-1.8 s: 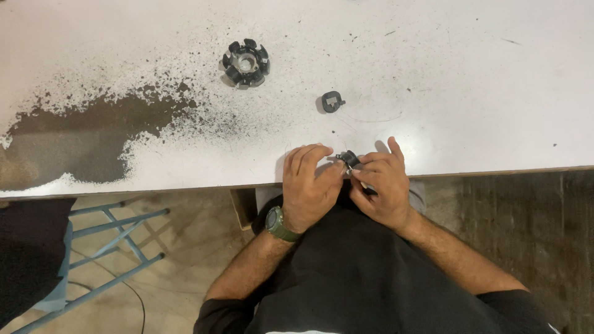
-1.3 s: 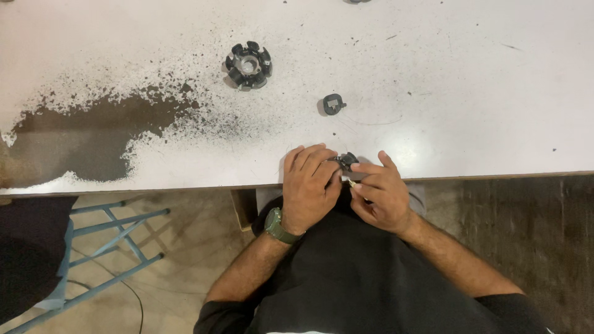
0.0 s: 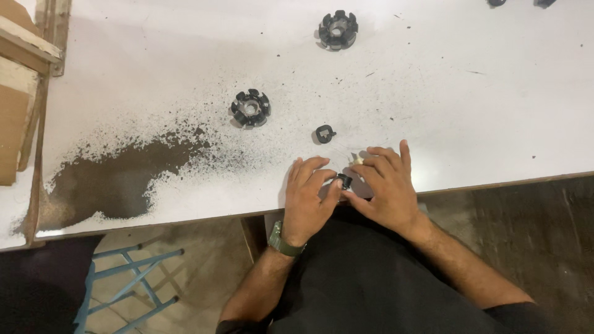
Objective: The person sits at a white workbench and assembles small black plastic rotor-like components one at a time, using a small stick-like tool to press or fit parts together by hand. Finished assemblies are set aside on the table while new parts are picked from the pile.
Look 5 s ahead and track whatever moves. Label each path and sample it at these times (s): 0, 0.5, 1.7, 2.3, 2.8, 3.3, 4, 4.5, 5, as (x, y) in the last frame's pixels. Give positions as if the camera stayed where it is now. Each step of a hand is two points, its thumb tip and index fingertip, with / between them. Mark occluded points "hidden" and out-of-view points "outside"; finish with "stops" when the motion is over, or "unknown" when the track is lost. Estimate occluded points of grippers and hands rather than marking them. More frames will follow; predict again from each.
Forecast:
small blade tool with taped handle: (356, 161) (352, 169) (352, 171) (359, 186) (358, 198) (354, 193) (445, 135) (436, 139) (436, 134)
small black plastic bobbin: (343, 181) (344, 184) (342, 187) (344, 186) (348, 186) (348, 186) (329, 199) hidden hidden
left hand: (337, 184)/(333, 176) (329, 188)/(328, 176) (329, 191)/(326, 187) (334, 191)/(329, 189) (339, 195)/(334, 192) (337, 195)/(332, 191) (339, 195)/(337, 193) (270, 234)/(261, 237) (302, 165)/(313, 130)
right hand: (349, 190)/(354, 170) (344, 196)/(351, 177) (345, 198)/(351, 181) (354, 199)/(355, 192) (356, 201)/(357, 194) (354, 201)/(352, 195) (444, 143)/(450, 132) (436, 146)/(442, 135) (441, 143)/(439, 138)

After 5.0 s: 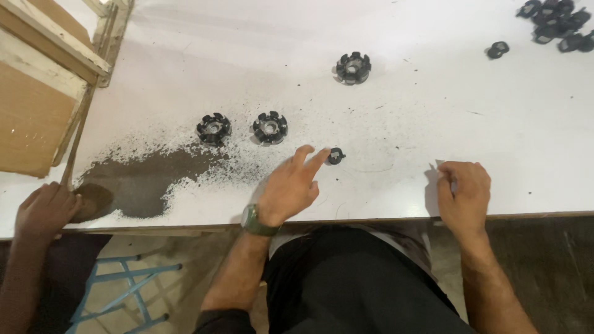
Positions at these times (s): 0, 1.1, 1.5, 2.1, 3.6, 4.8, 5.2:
small blade tool with taped handle: (440, 166) (364, 183) (366, 189) (366, 217) stops
small black plastic bobbin: (335, 156) (351, 198) (356, 201) (354, 201) stops
left hand: (313, 183)/(326, 152) (338, 215)/(348, 200) (347, 212)/(349, 202) (346, 213)/(345, 203) stops
right hand: (444, 175)/(443, 170) (354, 216)/(360, 191) (356, 214)/(362, 196) (364, 220)/(366, 213) (362, 219)/(363, 216) (357, 218)/(354, 211) (360, 214)/(356, 208)

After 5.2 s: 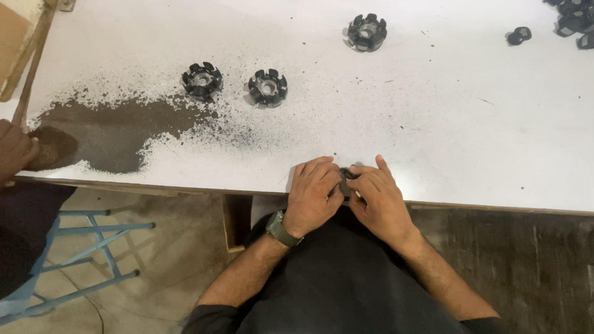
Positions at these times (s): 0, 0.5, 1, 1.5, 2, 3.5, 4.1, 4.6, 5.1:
small blade tool with taped handle: (356, 192) (392, 162) (370, 164) (368, 168) (367, 168) (365, 169) (378, 172) (371, 197) (371, 198)
small black plastic bobbin: (347, 178) (357, 171) (361, 176) (359, 180) (357, 181) (354, 182) (360, 181) stops
left hand: (337, 186)/(339, 179) (338, 183)/(338, 164) (349, 181)/(351, 171) (342, 187)/(343, 178) (340, 187)/(341, 180) (339, 185)/(340, 179) (350, 184)/(345, 181) (352, 186)/(344, 187) (351, 187)/(344, 187)
right hand: (354, 191)/(351, 185) (392, 174)/(386, 168) (359, 187)/(367, 170) (356, 191)/(364, 175) (354, 193)/(363, 178) (354, 194)/(360, 178) (370, 188)/(373, 177) (365, 196)/(370, 189) (363, 196)/(369, 189)

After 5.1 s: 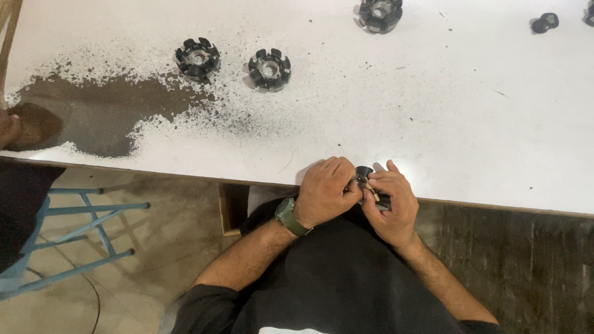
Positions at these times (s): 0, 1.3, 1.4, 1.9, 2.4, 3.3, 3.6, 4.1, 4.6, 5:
small blade tool with taped handle: (372, 191) (419, 157) (418, 159) (423, 154) (426, 145) (395, 151) (393, 152) (401, 142) (399, 142) (399, 152)
small black plastic bobbin: (363, 174) outside stops
black toothed stator ring: (380, 13) (380, 13) (380, 13) (380, 13) (380, 13) (380, 13) (380, 13) (380, 13) (390, 10) (341, 128)
left hand: (352, 179)/(346, 179) (344, 178)/(344, 174) (343, 179)/(344, 176) (300, 166)/(299, 162) (332, 224)/(335, 217) (321, 177)/(319, 173) (324, 180)/(320, 176) (346, 154)/(344, 136) (403, 50)/outside (349, 154)/(356, 113)
right hand: (364, 189)/(371, 182) (417, 161)/(422, 156) (415, 161)/(420, 156) (429, 165)/(426, 159) (421, 162)/(423, 154) (383, 179)/(390, 160) (390, 174)/(390, 160) (403, 154)/(415, 140) (402, 151)/(413, 139) (399, 160)/(410, 153)

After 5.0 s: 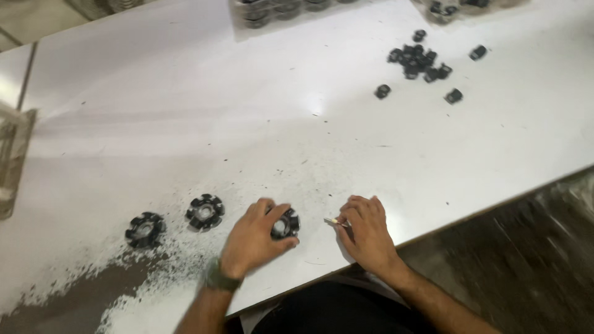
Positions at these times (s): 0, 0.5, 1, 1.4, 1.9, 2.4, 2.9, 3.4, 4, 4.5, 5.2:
small blade tool with taped handle: (334, 222) (328, 237) (329, 244) (329, 252) (318, 243) (317, 242) (329, 255) (328, 256) (327, 234) (323, 235) (333, 246)
black toothed stator ring: (281, 224) (309, 269) (312, 264) (313, 266) (306, 264) (307, 263) (310, 262) (309, 260) (310, 244) (307, 242) (312, 253)
left hand: (295, 243)/(286, 207) (330, 285)/(303, 248) (325, 279)/(308, 265) (315, 266)/(308, 264) (299, 271)/(291, 260) (299, 253)/(292, 255) (311, 263)/(304, 256) (311, 261)/(305, 254) (306, 248)/(301, 246) (305, 245)/(299, 244) (306, 257)/(300, 253)
right hand: (338, 228)/(342, 218) (328, 243)/(332, 233) (331, 251)/(333, 244) (329, 257)/(332, 255) (320, 250)/(323, 245) (319, 248)/(321, 243) (326, 259)/(327, 248) (323, 260)/(323, 250) (319, 236)/(322, 224) (308, 234)/(314, 221) (314, 246)/(319, 232)

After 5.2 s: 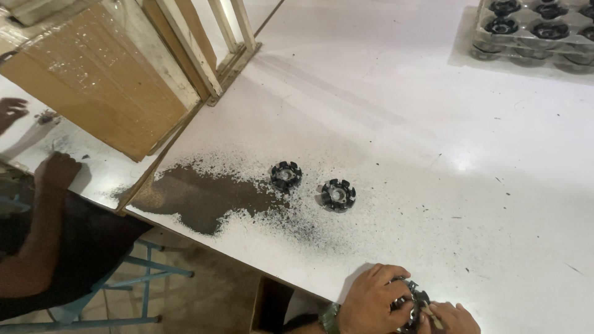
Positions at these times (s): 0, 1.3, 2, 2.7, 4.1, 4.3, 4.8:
small blade tool with taped handle: (432, 317) outside (421, 332) (425, 333) (421, 328) (418, 328) (412, 325)
black toothed stator ring: (407, 306) (403, 312) (401, 313) (406, 315) (399, 315) stops
left hand: (408, 308)/(403, 299) (402, 315)/(405, 306) (406, 321)/(406, 311) (404, 317)/(401, 308) (396, 313)/(401, 306) (400, 308)/(403, 300) (391, 307)/(395, 299)
right hand: (410, 300)/(424, 292) (416, 329)/(426, 326) (415, 325)/(421, 323) (418, 327)/(425, 327) (415, 322)/(422, 319) (411, 324)/(420, 319) (406, 326)/(414, 320)

